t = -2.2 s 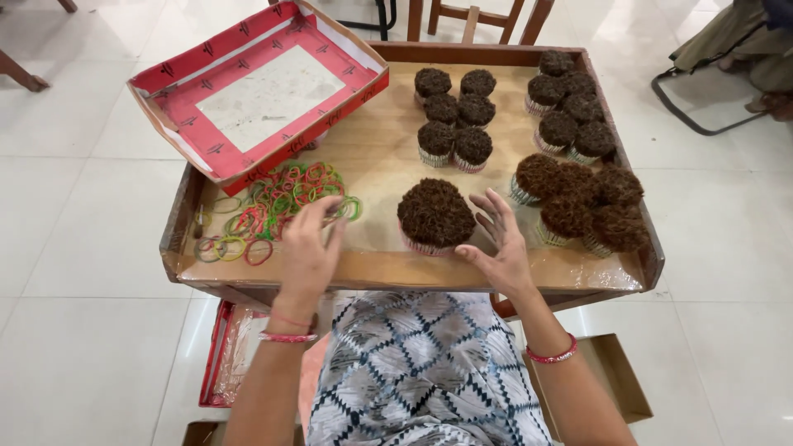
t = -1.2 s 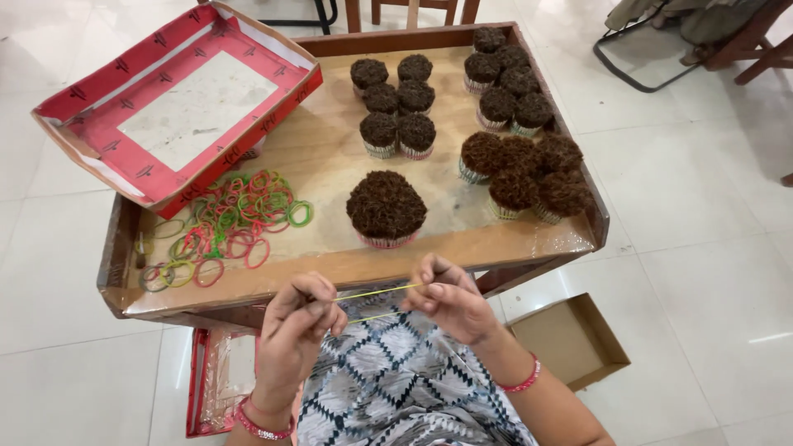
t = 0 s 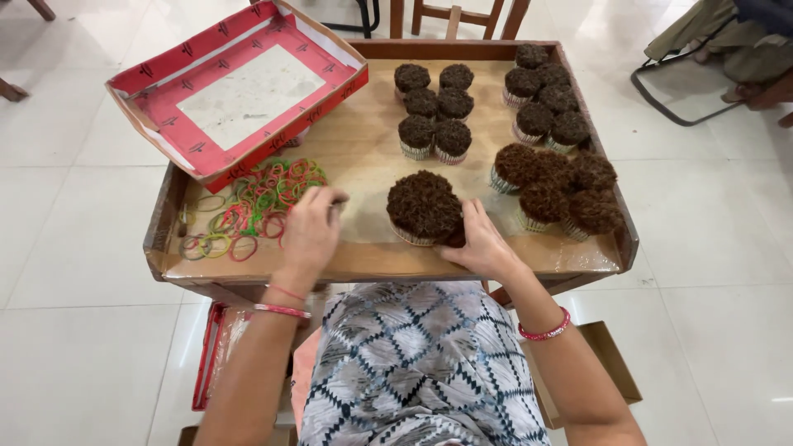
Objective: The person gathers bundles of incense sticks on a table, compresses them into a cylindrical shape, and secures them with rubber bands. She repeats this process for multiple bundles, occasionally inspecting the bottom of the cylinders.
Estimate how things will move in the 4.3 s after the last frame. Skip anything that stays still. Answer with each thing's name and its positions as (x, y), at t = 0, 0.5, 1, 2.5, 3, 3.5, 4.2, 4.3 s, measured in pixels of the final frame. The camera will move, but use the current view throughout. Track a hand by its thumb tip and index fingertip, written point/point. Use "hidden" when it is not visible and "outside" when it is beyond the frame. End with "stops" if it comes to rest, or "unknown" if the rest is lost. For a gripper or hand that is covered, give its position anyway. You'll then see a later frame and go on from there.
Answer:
pink rubber band: hidden (305, 191) (347, 234) hidden hidden hidden hidden hidden
left hand: (337, 207)/(343, 198) (299, 200)/(299, 183) (334, 233)/(330, 209) (369, 208)/(390, 180) (379, 209)/(373, 190) (410, 240)/(389, 161) (401, 229)/(403, 152) (399, 227)/(405, 156)
right hand: (441, 251)/(456, 201) (450, 246)/(473, 210) (370, 227)/(364, 211) (448, 251)/(449, 190) (444, 248)/(459, 206) (423, 245)/(440, 157) (406, 237)/(451, 160) (407, 240)/(455, 163)

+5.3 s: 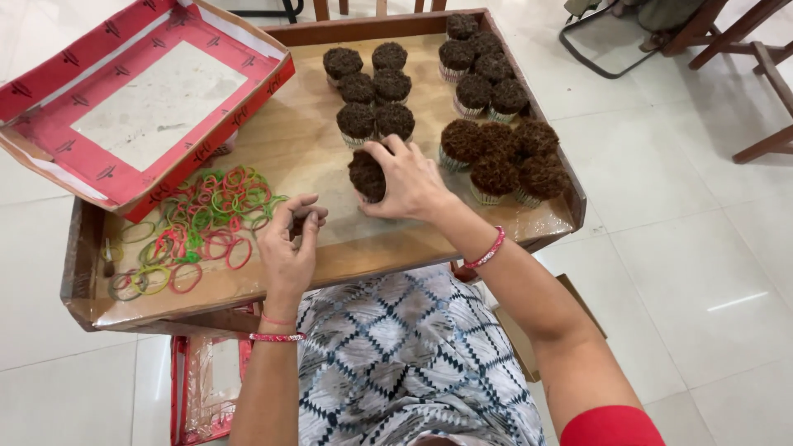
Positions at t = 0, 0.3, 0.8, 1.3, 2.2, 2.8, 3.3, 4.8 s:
large bundle of brown-tipped sticks: (373, 177) (369, 183) (369, 181) (402, 252) (404, 282) (410, 284) stops
left hand: (311, 215)/(313, 198) (311, 214)/(314, 201) (311, 213)/(316, 201) (421, 307)/(362, 220) (431, 331)/(370, 256) (433, 324)/(377, 251) (427, 328)/(376, 254) (433, 331)/(380, 256)
right hand: (362, 203)/(361, 148) (359, 203)/(364, 151) (357, 208)/(364, 152) (449, 229)/(394, 217) (453, 260)/(400, 247) (456, 267)/(399, 236) (468, 271)/(401, 245) (458, 270)/(405, 253)

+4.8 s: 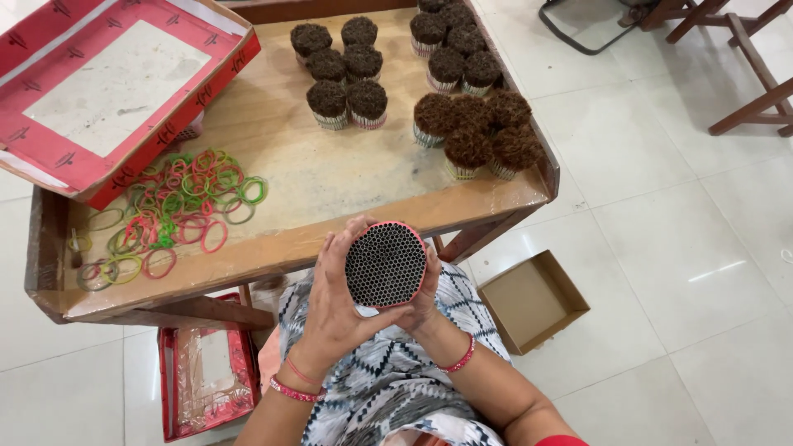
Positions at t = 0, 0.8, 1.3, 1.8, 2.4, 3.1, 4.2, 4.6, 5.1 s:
large bundle of brown-tipped sticks: (385, 264) (381, 272) (382, 270) (383, 268) (396, 263) (378, 281) (349, 147) (340, 162) (345, 168)
left hand: (408, 306)/(351, 232) (400, 315)/(359, 234) (393, 321)/(331, 245) (391, 313)/(330, 255) (396, 312)/(336, 263) (400, 323)/(340, 247) (299, 311)/(291, 291) (281, 306)/(278, 291) (205, 249)/(199, 229)
right hand: (434, 247)/(381, 233) (424, 249)/(373, 242) (439, 241)/(365, 229) (435, 242)/(373, 227) (448, 247)/(385, 222) (424, 248)/(371, 247) (337, 181)/(334, 118) (328, 185)/(329, 128) (333, 198)/(340, 140)

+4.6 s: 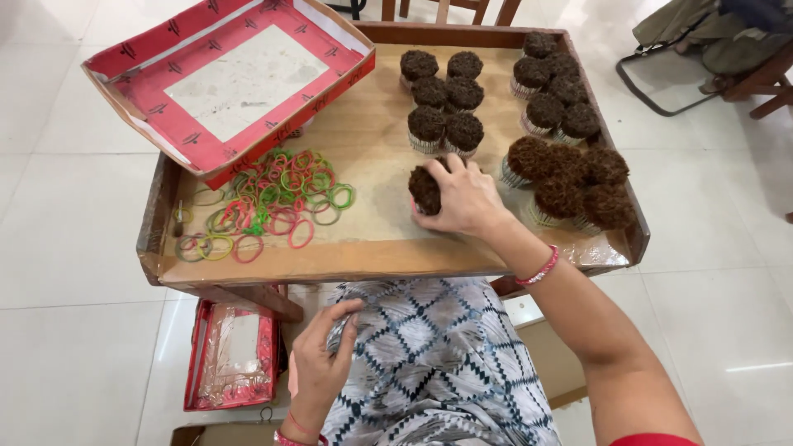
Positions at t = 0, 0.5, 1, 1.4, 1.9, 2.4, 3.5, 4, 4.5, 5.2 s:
large bundle of brown-tipped sticks: (432, 191) (436, 197) (452, 303) (459, 318) (469, 306) (474, 295) (510, 277) (476, 301) (463, 331) (476, 283)
pink rubber band: (300, 233) (300, 230) (391, 268) (398, 275) (466, 269) hidden (403, 311) (419, 298) (422, 293) hidden
left hand: (356, 319)/(357, 304) (296, 248)/(296, 229) (381, 266)/(388, 253) (397, 300)/(411, 263) (488, 365)/(492, 271) (476, 346)/(434, 286) (281, 327)/(294, 310) (471, 379)/(420, 268) (461, 370)/(424, 273) (383, 288)/(396, 285)
right hand: (417, 211)/(429, 157) (419, 224)/(436, 171) (506, 284)/(423, 266) (512, 294)/(431, 283) (479, 320)/(466, 277) (525, 286)/(473, 261) (573, 285)/(505, 236) (496, 344)/(487, 254) (437, 387)/(473, 310) (460, 338)/(463, 245)

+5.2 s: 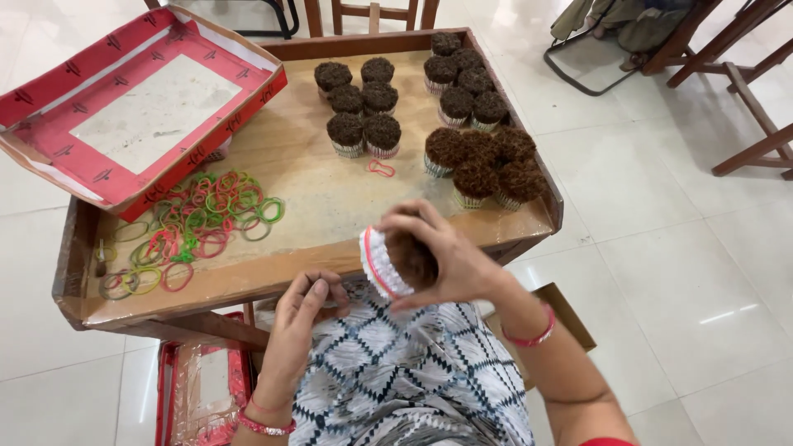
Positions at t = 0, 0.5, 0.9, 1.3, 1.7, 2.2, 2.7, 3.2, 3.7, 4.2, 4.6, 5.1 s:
large bundle of brown-tipped sticks: (399, 260) (363, 181) (367, 194) (460, 226) (440, 256) (436, 285) (431, 277) (443, 268) (458, 250) (453, 261) (434, 264) (410, 287)
pink rubber band: (382, 168) (387, 166) (391, 164) (395, 162) (421, 212) (378, 256) (419, 282) (407, 268) (420, 283) (370, 296) (383, 287) (375, 264)
left hand: (323, 283)/(337, 279) (325, 307)/(327, 300) (317, 268)/(319, 262) (380, 177)/(385, 167) (406, 216)/(407, 203) (352, 252)/(364, 255) (432, 330)/(414, 249) (436, 323)/(407, 288) (438, 354)/(437, 333) (283, 301)/(281, 269) (416, 343)/(364, 236) (405, 323)/(373, 238)
right hand: (394, 314)/(379, 226) (358, 218)/(345, 157) (357, 219)/(354, 165) (474, 234)/(456, 206) (483, 251)/(427, 220) (487, 263)/(416, 245) (448, 294)/(433, 244) (492, 261)/(451, 238) (511, 255)/(469, 218) (511, 262)/(434, 222) (450, 297)/(451, 225) (388, 341)/(417, 263)

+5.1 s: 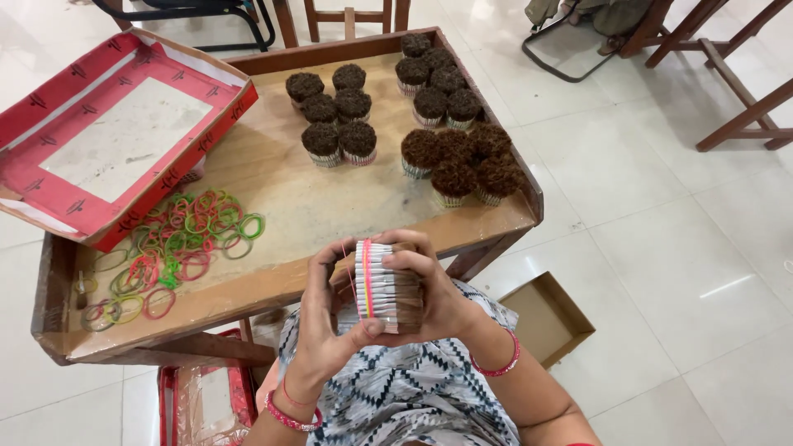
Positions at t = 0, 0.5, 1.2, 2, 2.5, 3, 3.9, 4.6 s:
large bundle of brown-tipped sticks: (388, 286) (378, 302) (326, 182) (322, 185) (322, 179) (340, 214) (351, 247) (343, 256)
left hand: (384, 323)/(349, 241) (336, 279)/(348, 255) (292, 237)/(293, 239) (287, 244)/(287, 245) (285, 247)/(282, 247) (358, 270)/(281, 198) (360, 290)/(300, 209) (364, 294)/(295, 217)
right hand: (372, 343)/(391, 262) (378, 359)/(369, 277) (324, 216)/(309, 160) (315, 215)/(306, 151) (317, 206)/(313, 151) (365, 193)/(325, 186) (393, 218)/(346, 213) (385, 222)/(341, 224)

